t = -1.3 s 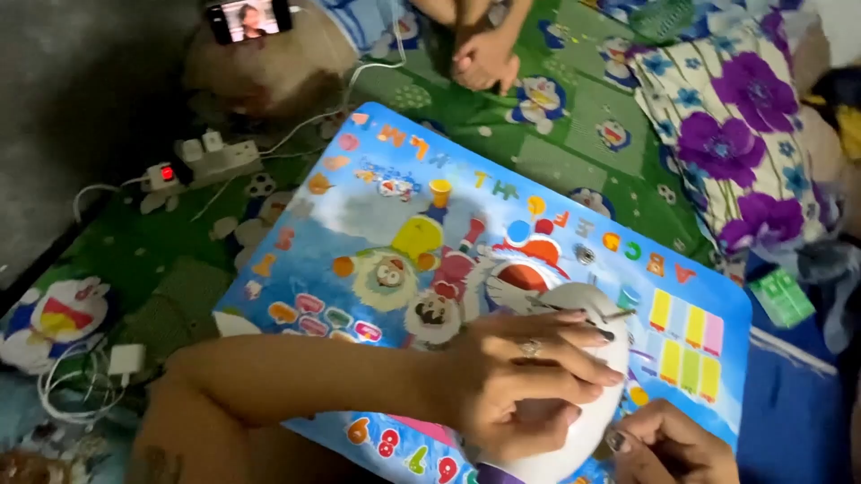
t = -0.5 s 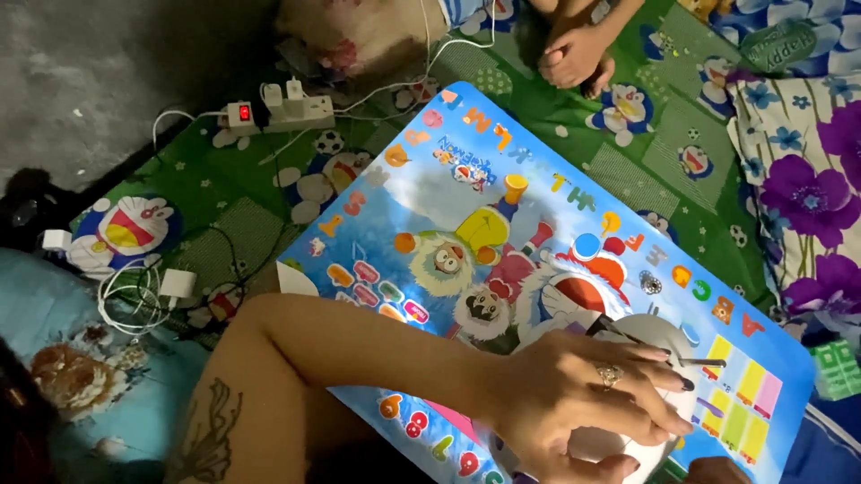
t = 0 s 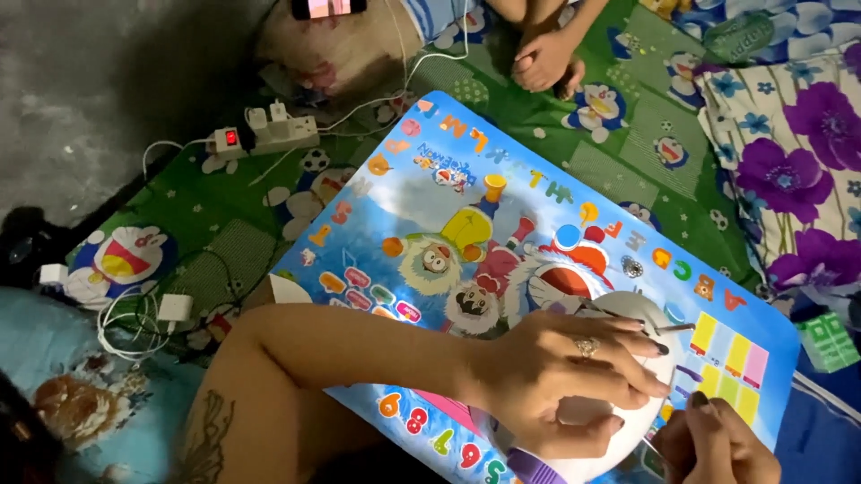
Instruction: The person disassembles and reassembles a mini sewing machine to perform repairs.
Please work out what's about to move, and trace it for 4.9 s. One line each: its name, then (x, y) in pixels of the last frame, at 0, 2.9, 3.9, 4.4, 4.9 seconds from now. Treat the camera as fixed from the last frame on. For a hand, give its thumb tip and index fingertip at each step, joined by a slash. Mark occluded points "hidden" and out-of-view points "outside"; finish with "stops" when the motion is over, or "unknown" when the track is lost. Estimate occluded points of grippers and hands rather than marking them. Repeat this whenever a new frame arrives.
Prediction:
white and purple mini sewing machine: (592, 390) (599, 406) stops
small clear-handled screwdriver: (669, 450) (653, 463) hidden hidden hidden
left hand: (611, 414)/(629, 408) (620, 415)/(643, 421) stops
right hand: (702, 410)/(670, 442) (645, 465)/(653, 445) unknown

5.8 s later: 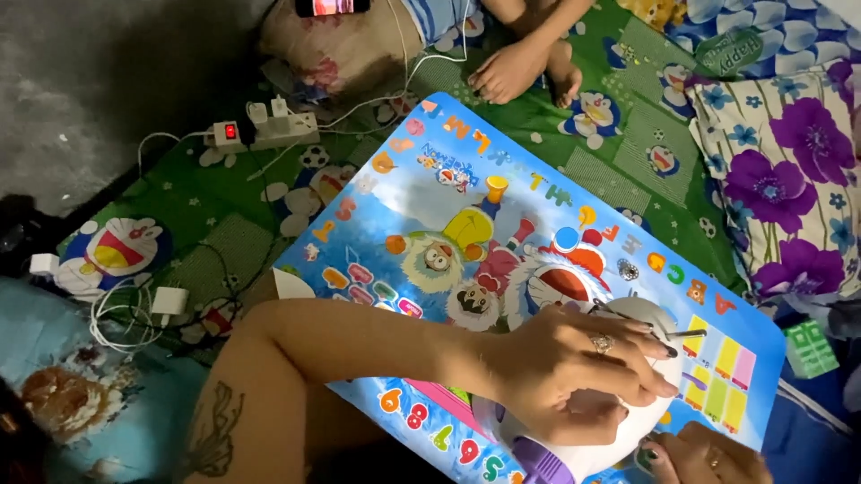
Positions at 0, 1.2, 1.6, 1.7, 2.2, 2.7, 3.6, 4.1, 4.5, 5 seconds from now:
small clear-handled screwdriver: (646, 457) hidden (649, 462) (650, 459) (656, 455) (655, 447) (663, 445) (663, 455) (673, 465) (672, 461)

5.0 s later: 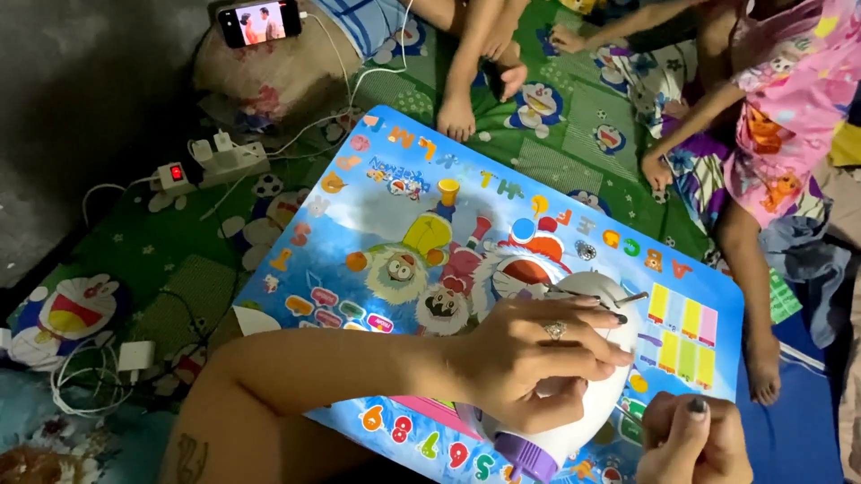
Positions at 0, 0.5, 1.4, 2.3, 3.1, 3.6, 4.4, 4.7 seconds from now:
white and purple mini sewing machine: (558, 374) (555, 372) (511, 266) (516, 246) (522, 257) (488, 215) (479, 204) (498, 217)
small clear-handled screwdriver: (643, 428) (633, 424) (542, 315) (648, 260) (621, 295) (600, 284) (546, 292) (542, 297)
left hand: (582, 378)/(605, 376) (575, 379)/(600, 372) (512, 289)/(544, 261) (480, 281)/(528, 160) (470, 287)/(544, 184) (449, 211)/(510, 121) (437, 204)/(493, 111) (460, 227)/(520, 132)
right hand: (703, 405)/(677, 425) (644, 427)/(639, 432) (530, 352)/(536, 311) (659, 279)/(653, 264) (628, 305)/(620, 290) (607, 304)/(594, 283) (551, 303)/(541, 284) (549, 307)/(540, 291)

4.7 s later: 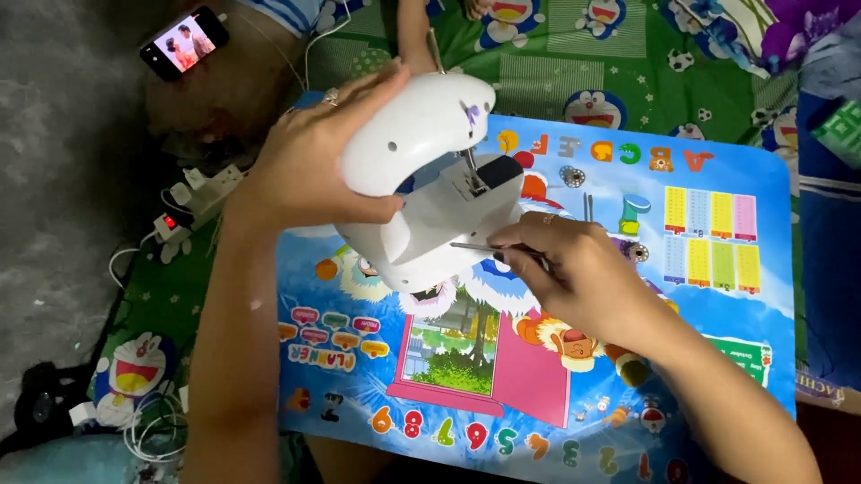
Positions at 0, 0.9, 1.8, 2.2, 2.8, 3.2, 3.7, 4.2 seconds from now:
white and purple mini sewing machine: (420, 177) (426, 177) (443, 188) (458, 199) (475, 205) (469, 208) (467, 201) (471, 207)
small clear-handled screwdriver: (500, 250) (455, 248) (462, 273) (470, 280) (499, 276) (495, 279) (494, 280) (484, 291)
left hand: (385, 203)/(400, 71) (394, 203)/(396, 73) (439, 237)/(423, 100) (456, 240)/(435, 114) (486, 237)/(458, 141) (476, 190)/(468, 148) (462, 148)/(454, 102) (503, 193)/(481, 108)
right hand: (512, 259)/(497, 244) (463, 262)/(448, 243) (462, 281)/(449, 263) (454, 280)/(456, 266) (510, 247)/(493, 260) (486, 266)/(483, 262) (496, 266)/(484, 251) (493, 274)/(472, 275)

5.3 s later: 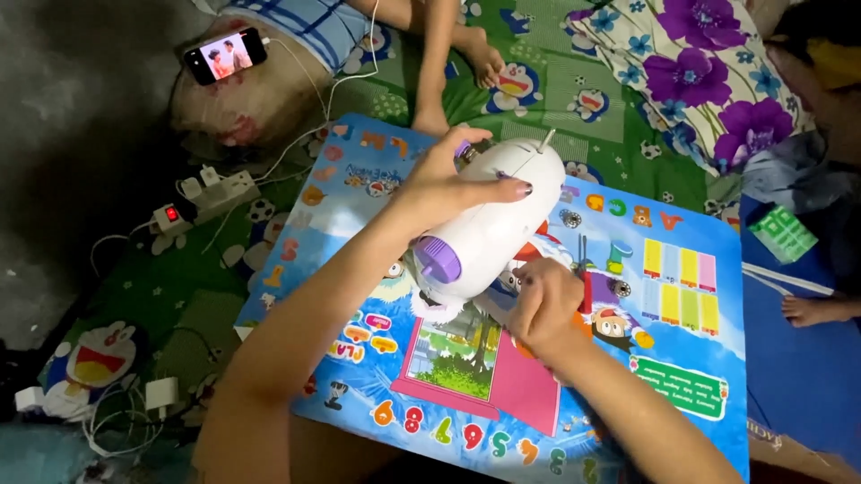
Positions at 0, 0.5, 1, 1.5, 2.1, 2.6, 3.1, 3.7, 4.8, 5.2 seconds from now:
white and purple mini sewing machine: (487, 222) (486, 216) (488, 218) (485, 219) (493, 218) (489, 217) (490, 216) (492, 216) (462, 203) (474, 205)
small clear-handled screwdriver: (518, 289) (519, 284) (527, 288) (532, 303) (532, 291) (525, 278) (528, 278) (530, 292) (493, 277) (496, 273)
left hand: (532, 194)/(494, 136) (532, 186)/(495, 133) (519, 188)/(487, 132) (517, 186)/(486, 131) (539, 187)/(496, 131) (536, 182)/(497, 128) (535, 185)/(496, 129) (513, 182)/(490, 135) (432, 135)/(445, 134) (454, 137)/(475, 134)
right hand: (531, 274)/(511, 273) (543, 265)/(519, 272) (529, 300)/(527, 277) (527, 319)/(535, 267) (535, 289)/(534, 285) (532, 287)/(515, 253) (521, 283)/(519, 270) (517, 312)/(514, 266) (492, 294)/(493, 277) (493, 288)/(494, 271)

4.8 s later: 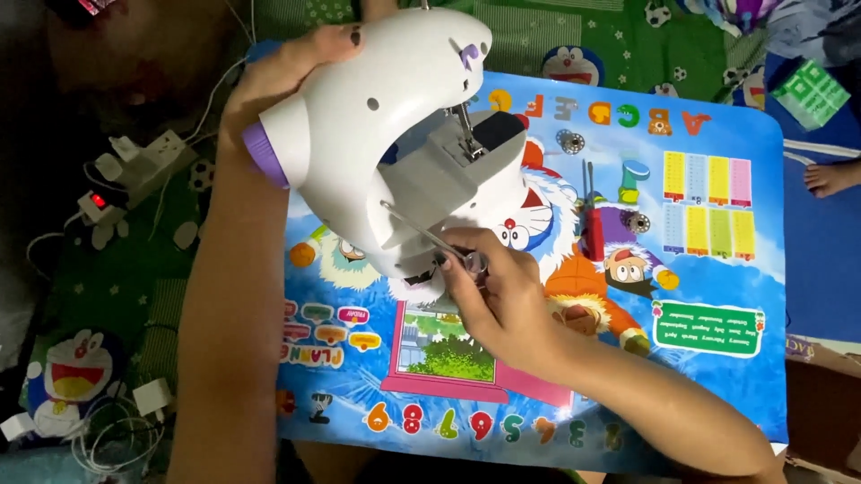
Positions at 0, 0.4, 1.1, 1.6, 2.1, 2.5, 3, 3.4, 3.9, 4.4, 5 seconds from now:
white and purple mini sewing machine: (390, 148) (403, 149) (434, 158) (442, 159) (439, 177) (448, 190) (450, 184) stops
small clear-handled screwdriver: (441, 243) (443, 239) (442, 247) (474, 232) (485, 256) (507, 263) (501, 271) (513, 272) (511, 285) (515, 275) (516, 279)
left hand: (324, 55)/(346, 49) (352, 53)/(388, 42) (419, 70)/outside (436, 66)/(458, 67) (440, 103)/(456, 80) (473, 147)/(468, 86) (475, 145)/(449, 73) (480, 146)/(451, 71) (477, 148)/(454, 76) (476, 146)/(454, 74) (492, 140)/(457, 74)
right hand: (442, 264)/(441, 242) (441, 259)/(440, 237) (431, 251)/(432, 218) (460, 229)/(452, 225) (508, 244)/(479, 254) (519, 253)/(512, 251) (515, 288)/(495, 275) (507, 301)/(495, 288) (494, 298)/(491, 268) (513, 294)/(506, 269) (511, 282)/(495, 268)

